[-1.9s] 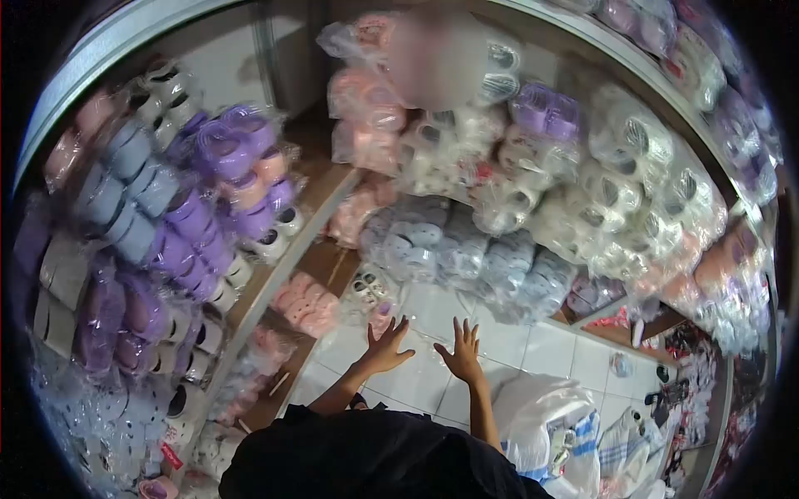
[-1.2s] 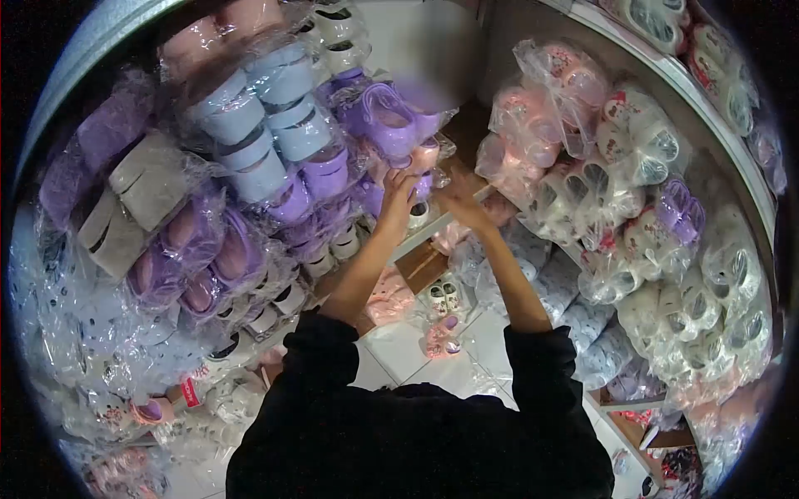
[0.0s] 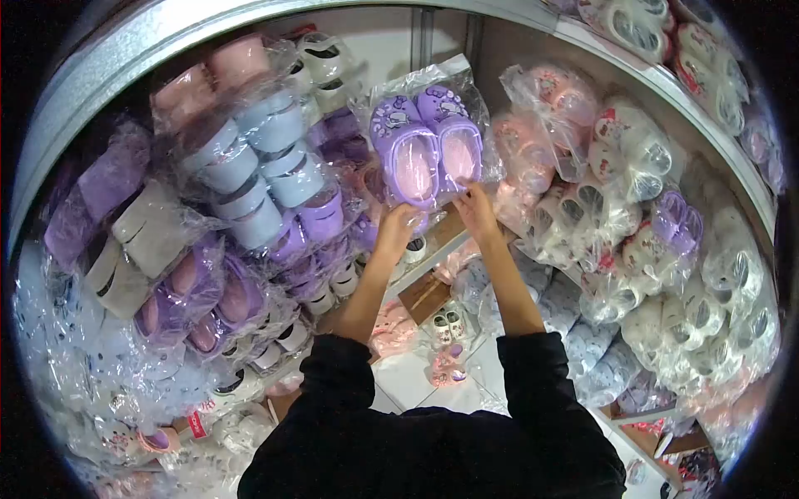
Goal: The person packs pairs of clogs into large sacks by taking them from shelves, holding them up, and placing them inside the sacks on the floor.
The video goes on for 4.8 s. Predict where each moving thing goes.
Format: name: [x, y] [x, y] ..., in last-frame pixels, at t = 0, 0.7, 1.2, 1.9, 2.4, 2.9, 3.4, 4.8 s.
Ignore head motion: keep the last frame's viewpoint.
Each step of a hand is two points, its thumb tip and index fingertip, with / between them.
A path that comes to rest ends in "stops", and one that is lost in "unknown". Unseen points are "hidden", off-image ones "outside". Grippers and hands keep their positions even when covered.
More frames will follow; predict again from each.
bagged pair of purple clogs: [427, 141] [495, 247] [536, 317] [513, 369] [432, 442] [446, 469] [482, 462] [482, 462]
white sack with blue trim: hidden hidden [459, 482] [459, 482] [459, 482] [459, 482] [473, 473] [511, 233]
left hand: [410, 210]/[411, 203] [445, 306]/[446, 283] [477, 308]/[490, 299] [504, 284]/[516, 299] [467, 404]/[470, 402] [487, 448]/[484, 444] [499, 425]/[521, 415] [500, 189]/[524, 179]
right hand: [467, 183]/[463, 179] [519, 317]/[519, 305] [512, 367]/[531, 366] [477, 340]/[485, 361] [410, 427]/[409, 428] [440, 476]/[437, 477] [463, 451]/[460, 458] [525, 172]/[556, 172]

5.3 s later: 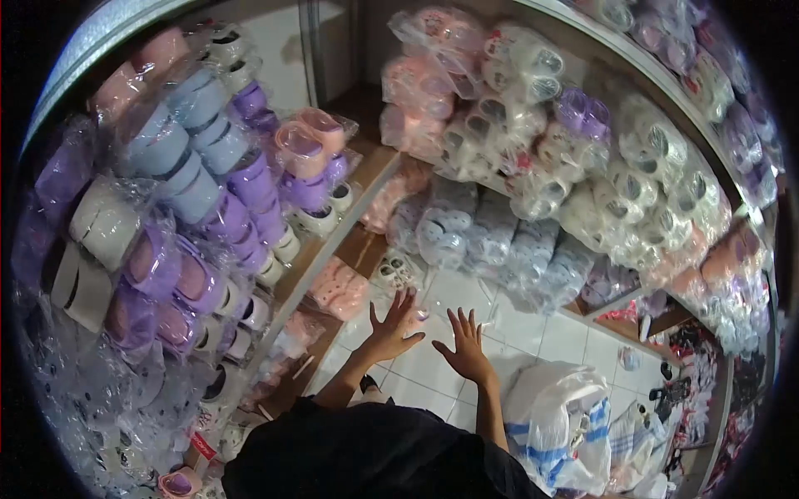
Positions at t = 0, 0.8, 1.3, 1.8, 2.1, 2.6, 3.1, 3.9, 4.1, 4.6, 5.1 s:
bagged pair of pink clogs: [308, 141] [307, 132] [305, 129] [329, 124] [362, 129] [406, 153] [465, 209] [570, 395] [583, 428] [601, 444] [613, 427]
left hand: [421, 340]/[411, 297] [305, 168]/[286, 172] [311, 162]/[292, 158] [316, 168]/[306, 163] [340, 188]/[321, 181] [370, 222]/[366, 212] [400, 258]/[403, 247] [495, 372]/[500, 368] [529, 407]/[535, 401] [571, 428]/[563, 427] [590, 410]/[580, 410]
right hand: [435, 345]/[453, 312] [329, 151]/[340, 141] [339, 116]/[335, 133] [373, 133]/[370, 145] [410, 165]/[398, 163] [442, 215]/[437, 213] [469, 283]/[467, 272] [526, 444]/[535, 437] [534, 460]/[534, 456] [560, 468]/[552, 466] [585, 447]/[583, 447]

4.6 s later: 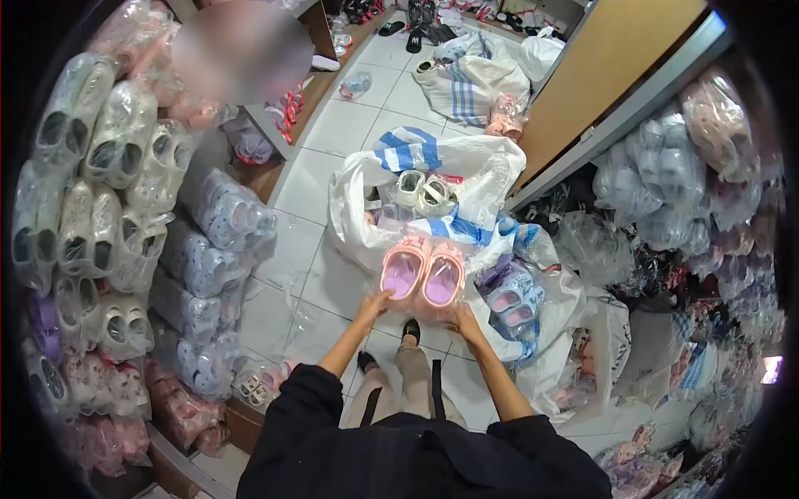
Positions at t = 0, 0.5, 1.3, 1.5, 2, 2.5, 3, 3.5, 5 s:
bagged pair of pink clogs: [422, 269] [413, 191] [380, 176] [380, 176] [380, 176] [380, 176] hidden hidden hidden
left hand: [391, 292]/[390, 294] [387, 209]/[386, 218] [380, 235]/[380, 230] [384, 239]/[383, 235] [386, 250]/[381, 221] [361, 307]/[326, 273] [299, 423]/[256, 416] outside outside
right hand: [455, 305]/[452, 304] [442, 224]/[441, 225] [406, 231]/[409, 226] [404, 243]/[408, 241] [411, 248]/[415, 231] [372, 280]/[373, 247] unknown

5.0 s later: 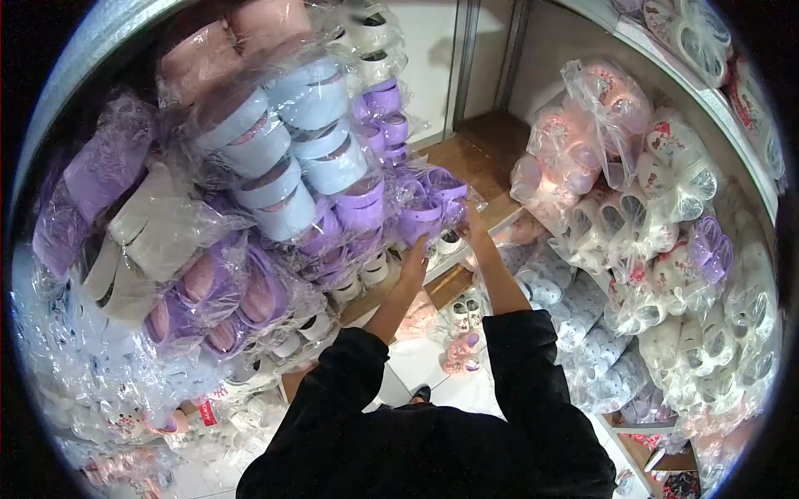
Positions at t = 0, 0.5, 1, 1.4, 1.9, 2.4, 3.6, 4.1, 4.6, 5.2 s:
bagged pair of purple clogs: [429, 202] [438, 204] [467, 216] [498, 233] [520, 298] [506, 399] outside outside outside outside
left hand: [424, 237]/[419, 236] [430, 238]/[425, 233] [444, 268]/[442, 257] [461, 285]/[449, 263] [462, 344]/[464, 317] [438, 408]/[456, 384] outside outside outside outside/[584, 492]
right hand: [465, 197]/[457, 207] [477, 208]/[472, 215] [510, 258]/[506, 254] [524, 297]/[523, 291] [527, 375]/[529, 360] [505, 483]/[499, 453] outside outside outside outside

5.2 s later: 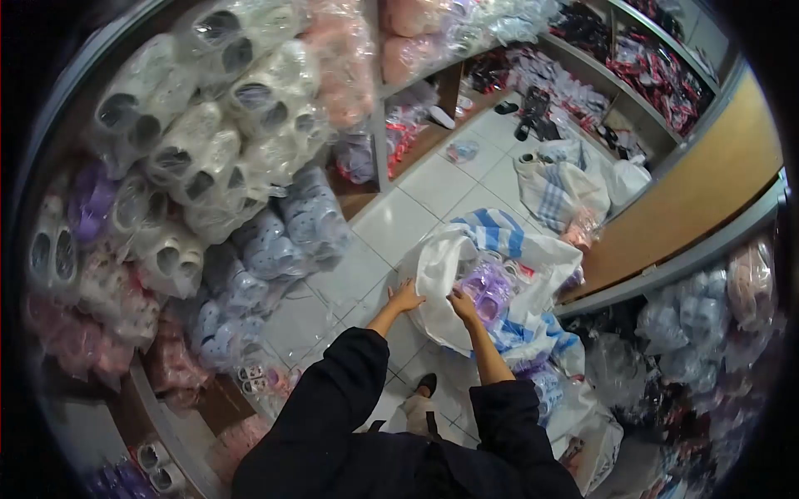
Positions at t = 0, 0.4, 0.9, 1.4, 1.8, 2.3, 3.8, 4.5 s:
bagged pair of purple clogs: [91, 200] [91, 200] [91, 200] [85, 222] [92, 258] [133, 295] outside hidden
left hand: [426, 301]/[411, 277] [268, 262]/[249, 244] [88, 252]/[83, 257] [86, 253]/[92, 251] [109, 291]/[109, 283] [161, 327]/[158, 306] outside outside
right hand: [448, 296]/[452, 288] [292, 252]/[296, 241] [116, 208]/[127, 183] [113, 212]/[118, 207] [125, 262]/[135, 253] [175, 317]/[190, 289] outside outside

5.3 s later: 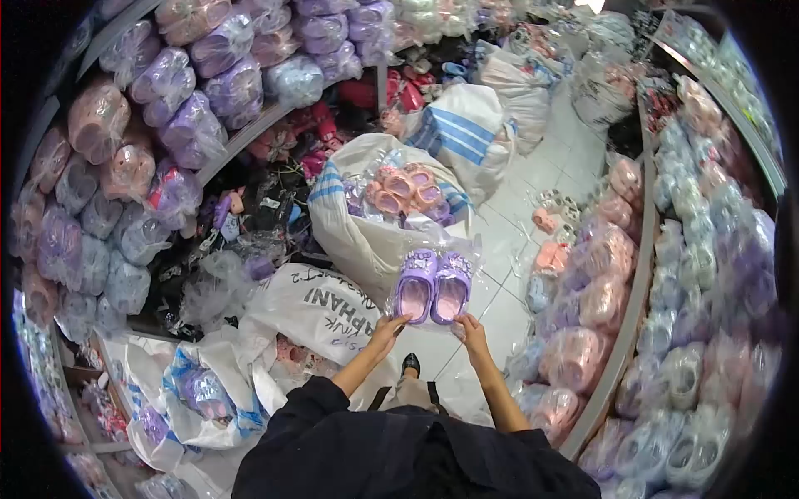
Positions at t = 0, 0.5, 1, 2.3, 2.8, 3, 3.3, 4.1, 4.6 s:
bagged pair of purple clogs: [433, 286] [390, 168] [385, 194] [313, 479] hidden hidden hidden hidden hidden
left hand: [407, 318]/[406, 315] [372, 208]/[360, 204] [371, 214]/[353, 214] outside unknown
right hand: [460, 317]/[455, 315] [418, 203]/[425, 196] [403, 216]/[410, 209] outside outside outside outside unknown

